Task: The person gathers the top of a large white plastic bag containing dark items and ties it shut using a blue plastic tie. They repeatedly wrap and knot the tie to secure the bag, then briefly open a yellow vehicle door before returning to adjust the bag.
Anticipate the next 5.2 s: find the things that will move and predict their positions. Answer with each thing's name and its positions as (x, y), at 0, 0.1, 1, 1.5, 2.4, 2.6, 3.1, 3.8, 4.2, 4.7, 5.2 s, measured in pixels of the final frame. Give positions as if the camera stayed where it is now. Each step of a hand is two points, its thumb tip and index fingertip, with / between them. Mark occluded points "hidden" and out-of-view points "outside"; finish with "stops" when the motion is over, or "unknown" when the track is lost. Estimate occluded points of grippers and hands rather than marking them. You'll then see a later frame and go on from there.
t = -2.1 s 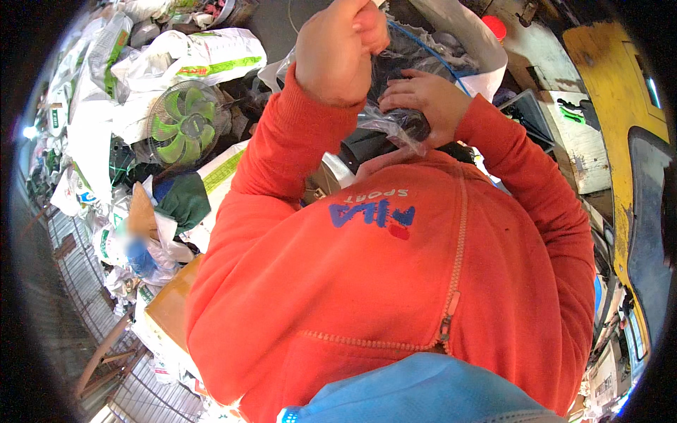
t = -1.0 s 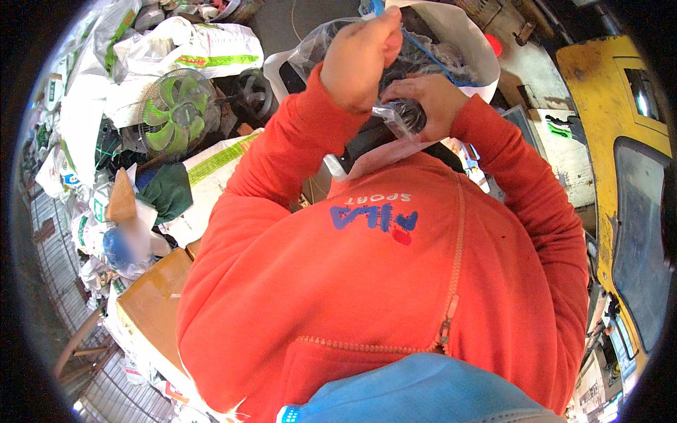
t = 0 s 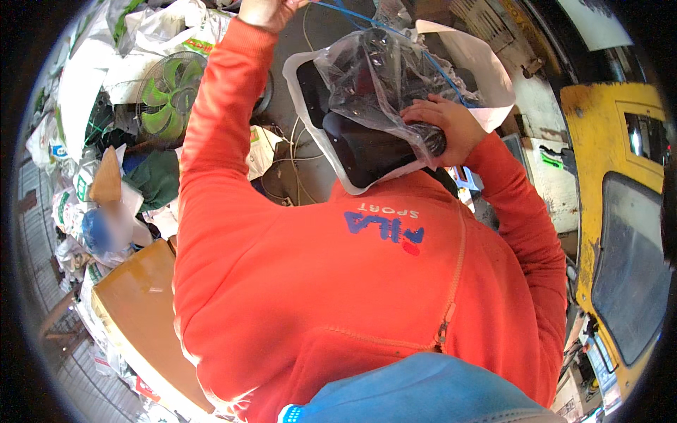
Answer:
large white sack of plastic-wrapped dark items: (386, 100) (380, 93) (390, 107) (398, 123) (288, 84) (274, 68) (315, 62) (329, 66) (334, 67) (331, 63) (326, 60)
blue plastic twine: (344, 13) (331, 24) (279, 41) (279, 39) (271, 18) (287, 4) (364, 24) (335, 33) (333, 30) (335, 31) (328, 31)
left hand: outside outside/(282, 18) (285, 45)/(304, 53) (287, 41)/(303, 50) (292, 22)/(303, 41) (298, 19)/(309, 39) (326, 53)/(327, 42) (319, 41)/(320, 34) stops
right hand: (427, 157)/(407, 120) (427, 152)/(409, 116) (409, 185)/(399, 164) (369, 185)/(371, 179) (271, 9)/(306, 9) outside unknown

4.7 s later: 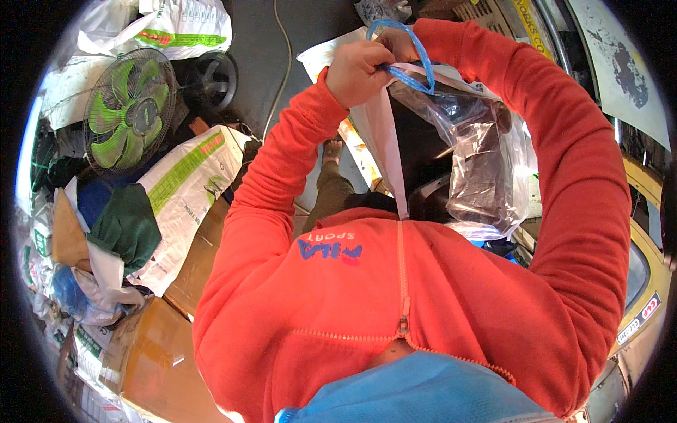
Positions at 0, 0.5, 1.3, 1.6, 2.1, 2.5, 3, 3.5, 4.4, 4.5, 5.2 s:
large white sack of plastic-wrapped dark items: (439, 143) (435, 138) (443, 141) (447, 139) (448, 150) (442, 175) (470, 308) (470, 180) (492, 219) (493, 214) (498, 220)
blue plastic twine: (413, 69) (404, 65) (403, 83) (396, 78) (390, 47) (475, 125) (427, 110) (424, 126) (518, 163) (524, 166) (491, 192)
left hand: (389, 73)/(391, 64) (391, 74)/(389, 66) (386, 84)/(395, 77) (383, 80)/(390, 79) (389, 51)/(402, 42) (393, 110)/(410, 84) (346, 30)/(360, 67) (332, 9)/(339, 37) (498, 142)/(486, 186) (504, 150)/(491, 193) (471, 233)/(462, 233)
right hand: (390, 67)/(382, 63) (384, 64)/(380, 68) (374, 51)/(365, 56) (380, 59)/(372, 56) (386, 79)/(397, 75) (492, 83)/(478, 119) unknown

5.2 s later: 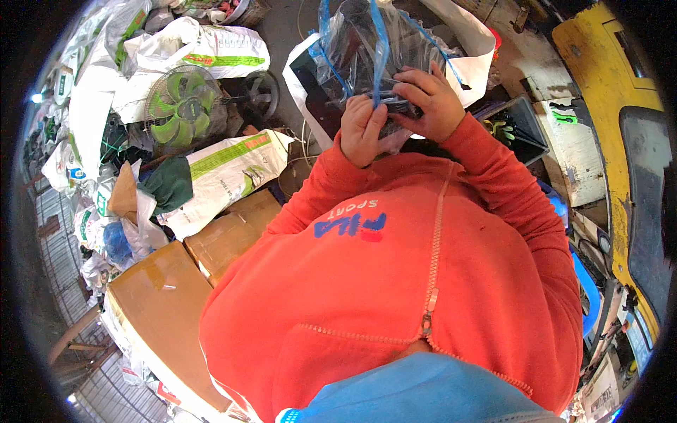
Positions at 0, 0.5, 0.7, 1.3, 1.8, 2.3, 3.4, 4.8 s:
large white sack of plastic-wrapped dark items: (386, 69) (380, 72) (381, 86) (395, 103) (397, 122) (348, 172) (318, 153) (347, 172)
blue plastic twine: (379, 53) (396, 74) (405, 96) (414, 96) (405, 100) outside (372, 130) (406, 115)
left hand: (384, 108)/(384, 117) (389, 119)/(380, 118) (390, 124)/(378, 124) (386, 123)/(371, 119) (375, 124)/(367, 119) (383, 117)/(375, 116) (357, 128)/(353, 125) (367, 122)/(365, 113)
right hand: (397, 116)/(395, 90) (400, 120)/(400, 71) (422, 143)/(455, 109) (383, 143)/(389, 133) (404, 147)/(398, 129) (413, 200)/(414, 194) (396, 161)/(384, 130) (410, 135)/(402, 129)

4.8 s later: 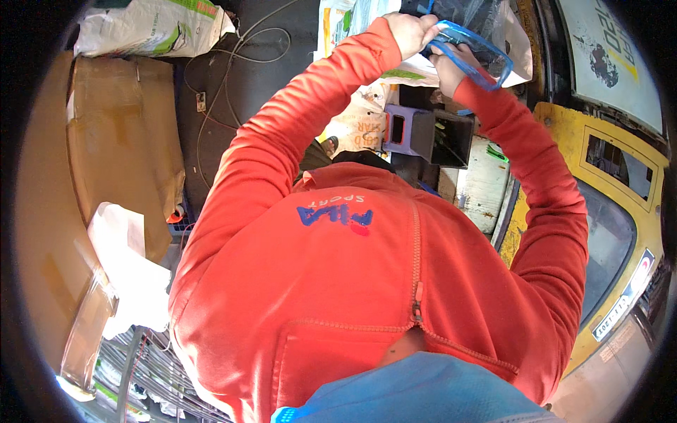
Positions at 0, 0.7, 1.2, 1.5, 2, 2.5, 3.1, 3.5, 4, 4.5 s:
large white sack of plastic-wrapped dark items: (455, 37) (429, 39) (423, 35) (444, 39) (494, 62) (630, 125) (446, 22) (447, 31) (458, 27) (463, 12)
blue plastic twine: (471, 53) (472, 53) (470, 51) (462, 58) (439, 96) (567, 171) (529, 28) (542, 12) outside outside
left hand: (439, 31)/(431, 26) (445, 26)/(437, 27) (450, 26)/(439, 27) (444, 29)/(432, 28) (449, 39)/(438, 32) (491, 101)/(491, 103) (493, 21)/(488, 49) outside/(517, 12) outside outside
right hand: (439, 68)/(433, 60) (444, 72)/(434, 54) (440, 74)/(437, 57) (436, 73)/(433, 71) (469, 153)/(467, 148) (659, 167)/(654, 146) outside outside outside outside

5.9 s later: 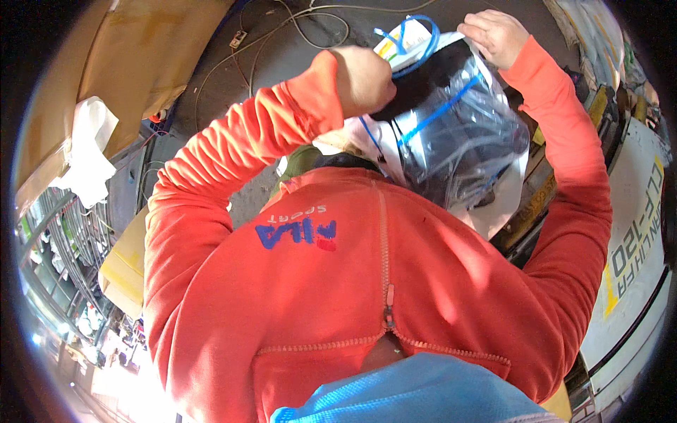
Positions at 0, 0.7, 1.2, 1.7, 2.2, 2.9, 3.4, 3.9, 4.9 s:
large white sack of plastic-wrapped dark items: (450, 132) (430, 145) (446, 149) (495, 180) (495, 180) (441, 123) (431, 114) (431, 114) (435, 135)
blue plastic twine: (418, 44) (402, 54) (500, 79) (526, 66) (484, 39) (432, 90) (437, 97) (438, 100) (487, 186)
left hand: (383, 90)/(367, 90) (404, 98)/(384, 99) (513, 155)/(454, 162) (546, 158)/(483, 161) (513, 147)/(450, 156) (402, 140)/(394, 164) (412, 151)/(401, 169) (423, 149)/(392, 157) (527, 205)/(507, 187)
right hand: (472, 33)/(463, 25) (399, 92)/(404, 63) (395, 78)/(390, 55) (551, 177)/(558, 164) (405, 162)/(402, 145) (491, 158)/(493, 161) (510, 175)/(508, 167) (405, 255)/(402, 248) (470, 222)/(466, 209)

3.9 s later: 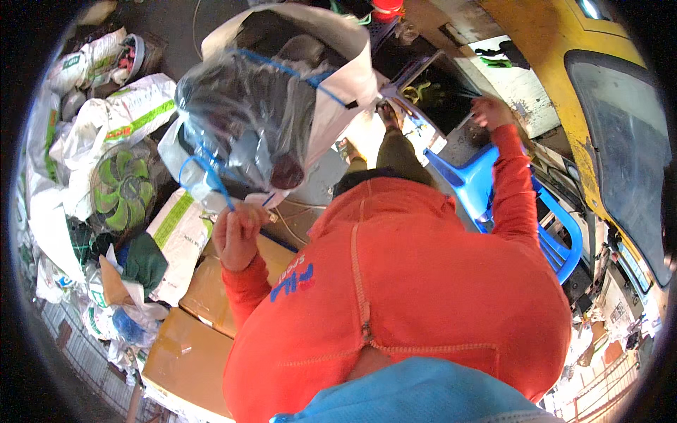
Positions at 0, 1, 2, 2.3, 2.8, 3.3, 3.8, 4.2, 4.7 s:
large white sack of plastic-wrapped dark items: (270, 106) (287, 101) (268, 100) (268, 100) (268, 100) (286, 112) (285, 122) (298, 120) (306, 126)
blue plastic twine: (209, 178) (278, 76) (186, 260) (180, 245) (187, 190) (197, 175) (197, 178) stops
small black cutting tool: hidden hidden (205, 217) (178, 213) hidden hidden hidden hidden hidden
left hand: (227, 216)/(246, 230) outside/(291, 23) (92, 296)/(117, 295) (143, 300)/(136, 253) (201, 189)/(205, 195) (207, 188)/(214, 194) stops
right hand: (476, 99)/(470, 99) (400, 26)/(388, 30) (217, 240)/(210, 226) (192, 235)/(188, 226) (200, 167)/(201, 149) (202, 166)/(204, 159) (195, 171)/(197, 161) (208, 169)/(209, 160) (216, 171)/(216, 163)

